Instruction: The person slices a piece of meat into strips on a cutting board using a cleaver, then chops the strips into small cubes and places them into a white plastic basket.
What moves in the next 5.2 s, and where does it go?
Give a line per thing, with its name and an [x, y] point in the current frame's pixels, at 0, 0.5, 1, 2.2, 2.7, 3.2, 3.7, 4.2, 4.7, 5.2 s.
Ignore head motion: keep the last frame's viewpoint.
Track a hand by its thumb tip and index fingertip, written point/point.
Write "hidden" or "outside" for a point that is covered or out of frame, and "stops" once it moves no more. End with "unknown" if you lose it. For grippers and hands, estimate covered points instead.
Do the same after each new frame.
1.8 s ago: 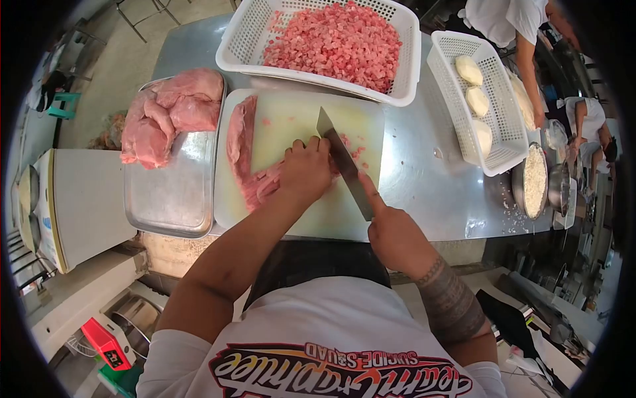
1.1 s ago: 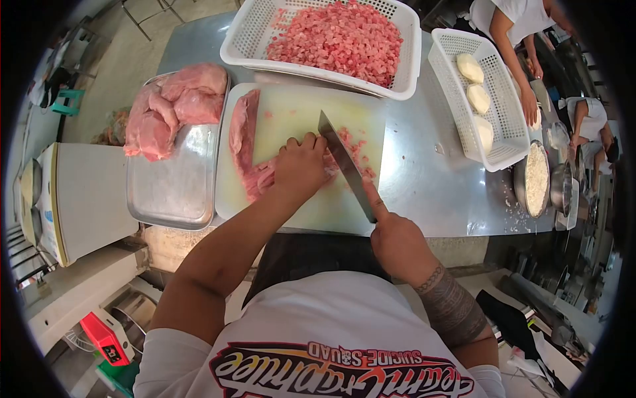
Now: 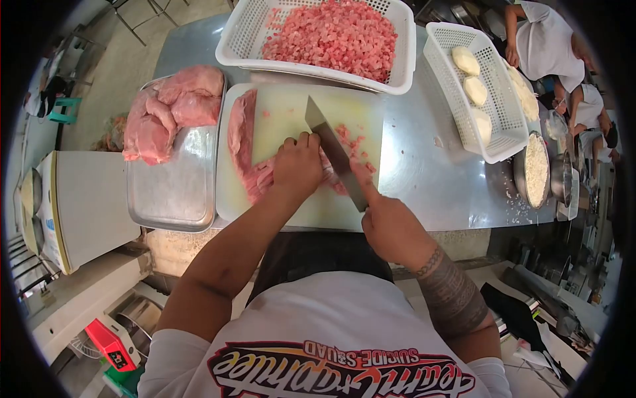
steel cleaver with wooden handle: [334, 150] [318, 137] [336, 143] [316, 120] [304, 114] [326, 147] [315, 133] [300, 120] [314, 148] [311, 150]
bundle of raw meat strips: [284, 171] [286, 168] [289, 150] [284, 161] [282, 162] stops
left hand: [315, 155]/[312, 142] [318, 173]/[304, 141] [318, 169]/[299, 127] [310, 143]/[305, 131] [309, 145]/[305, 133] [312, 156]/[303, 134] [305, 150]/[299, 135] [305, 150]/[297, 136] [303, 153]/[295, 138] [298, 151]/[292, 139]
right hand: [371, 218]/[360, 161] [350, 207]/[343, 161] [367, 200]/[362, 160] [357, 174]/[339, 128] [342, 167]/[325, 121] [372, 212]/[351, 161] [364, 199]/[342, 146] [340, 174]/[325, 129] [358, 210]/[338, 160] [361, 216]/[341, 161]

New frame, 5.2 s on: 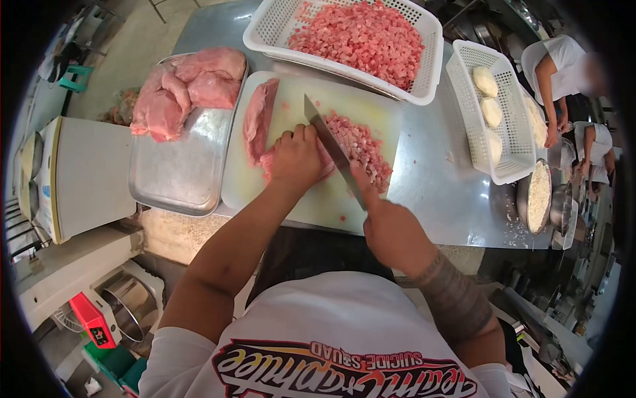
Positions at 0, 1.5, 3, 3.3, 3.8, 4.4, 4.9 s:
steel cleaver with wooden handle: [332, 147] [328, 164] [337, 152] [337, 151] [337, 151] [339, 151] [309, 122]
bundle of raw meat strips: [293, 159] [291, 165] [308, 155] [305, 155] [304, 159] [308, 158] [300, 158]
left hand: [314, 147]/[309, 134] [304, 149]/[303, 138] [331, 167]/[304, 127] [329, 184]/[320, 169] [293, 130]/[289, 130] [309, 144]/[307, 128] [310, 144]/[307, 132]
right hand: [372, 220]/[361, 163] [363, 233]/[354, 177] [365, 207]/[359, 161] [366, 209]/[361, 161] [367, 208]/[361, 162] [374, 220]/[364, 170] [345, 188]/[333, 140]

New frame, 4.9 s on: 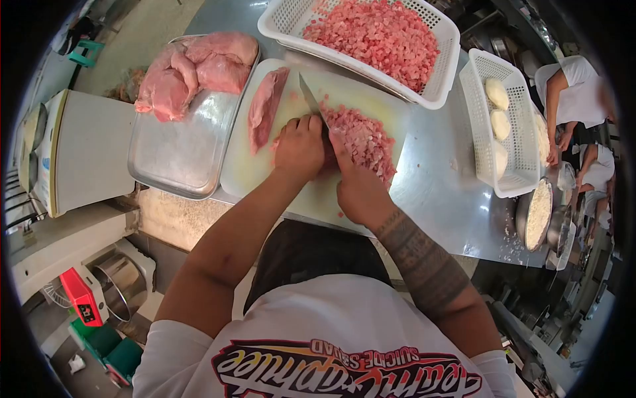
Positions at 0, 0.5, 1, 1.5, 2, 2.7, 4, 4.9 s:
steel cleaver with wooden handle: [317, 113] [334, 145] [329, 128] [308, 112] [326, 145] [322, 140] [310, 114] [322, 134]
left hand: [315, 137]/[314, 124] [314, 135]/[312, 124] [310, 141]/[305, 126] [310, 139]/[308, 127] [308, 138]/[306, 127] [326, 172]/[308, 124] [309, 144]/[310, 131] [303, 154]/[301, 134]
right hand: [346, 184]/[339, 135] [368, 222]/[359, 163] [360, 200]/[353, 145] [337, 180]/[330, 130] [356, 215]/[351, 157] [352, 205]/[346, 155] [338, 179]/[330, 129] [350, 204]/[344, 150]

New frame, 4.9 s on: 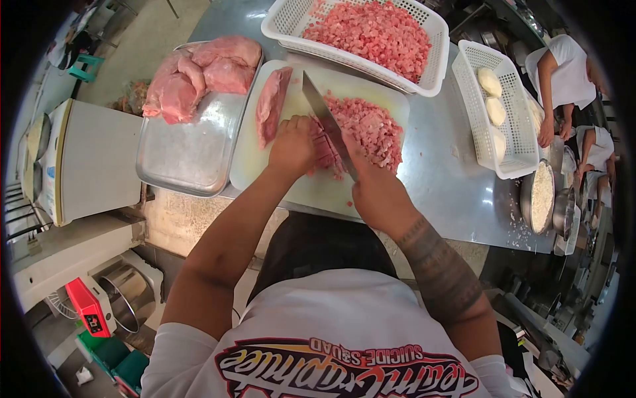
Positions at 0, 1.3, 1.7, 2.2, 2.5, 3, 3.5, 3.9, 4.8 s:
steel cleaver with wooden handle: [328, 121] [304, 110] [320, 152] [310, 130] [311, 145] [312, 153] [304, 133] [295, 121] [297, 142]
bundle of raw meat strips: [310, 146] [304, 150] [303, 151] [299, 151] [301, 154] [301, 152] [299, 154] [296, 154] [293, 158]
left hand: [309, 147]/[307, 128] [304, 137]/[307, 121] [300, 143]/[303, 126] [295, 143]/[299, 129] [300, 145]/[303, 132] [296, 146]/[299, 132] [292, 147]/[294, 136] [297, 148]/[296, 140] [284, 154]/[287, 152]
right hand: [359, 187]/[350, 135] [331, 172]/[325, 125] [353, 221]/[346, 163] [335, 192]/[330, 140] [336, 205]/[332, 152] [340, 220]/[336, 162] [323, 196]/[323, 142] [313, 184]/[316, 136] [313, 204]/[317, 151]

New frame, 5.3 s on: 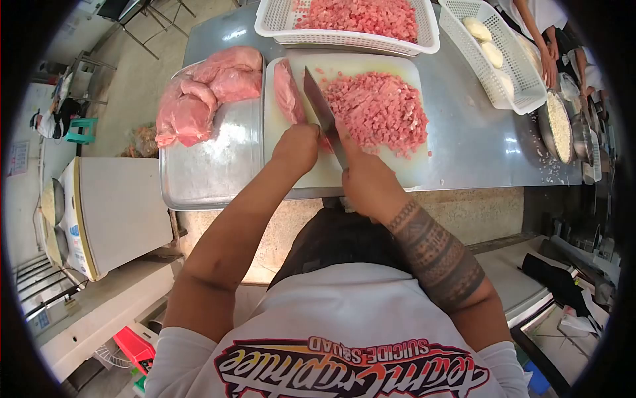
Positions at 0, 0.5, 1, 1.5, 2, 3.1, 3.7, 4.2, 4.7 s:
steel cleaver with wooden handle: [323, 114] [330, 111] [426, 97] [385, 95] [412, 68] [395, 140] [438, 114] [395, 140] [405, 122]
small pile of diced raw meat: [377, 110] [377, 110] [376, 111] [366, 111] [366, 116] [379, 105] [366, 121] [359, 118] [370, 111]
left hand: [312, 141]/[314, 142] [311, 145]/[310, 140] [344, 139]/[329, 107] [367, 126]/[335, 104] [359, 119]/[329, 93] [435, 132]/[442, 87] [412, 173]/[401, 126] [412, 148]/[395, 116] [427, 152]/[419, 116]
right hand: [350, 172]/[344, 120] [355, 168]/[357, 131] [456, 139]/[457, 132] [410, 155]/[415, 144] [462, 100]/[454, 93] [460, 121]/[459, 115] [460, 148]/[456, 143] [408, 164]/[403, 158] [427, 168]/[420, 161]

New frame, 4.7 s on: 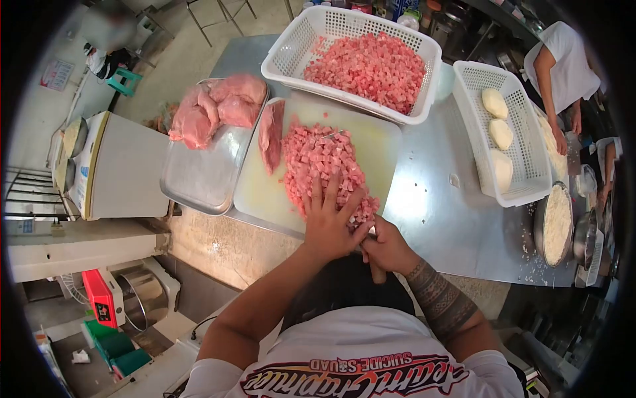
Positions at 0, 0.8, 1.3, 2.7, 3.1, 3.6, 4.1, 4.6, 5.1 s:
steel cleaver with wooden handle: [356, 189] [396, 193] [399, 159] [337, 183] [368, 107] [402, 211] [374, 151] [325, 167] [412, 207]
small pile of diced raw meat: [325, 171] [313, 152] [306, 163] [318, 176] [354, 99] hidden hidden hidden hidden
left hand: [367, 223]/[363, 188] [352, 55]/[357, 42] [337, 152]/[338, 127] [355, 216]/[340, 180] [380, 145]/[369, 97] [344, 109]/[335, 76] [334, 161]/[321, 134] [264, 194]/[257, 178] [327, 199]/[296, 166]
right hand: [362, 238]/[357, 230] [397, 244]/[398, 233] [422, 205]/[423, 195] [344, 238]/[344, 231] [367, 173]/[367, 163] [404, 263]/[402, 251] [413, 186]/[411, 177] [382, 169]/[374, 164] [425, 244]/[424, 241]

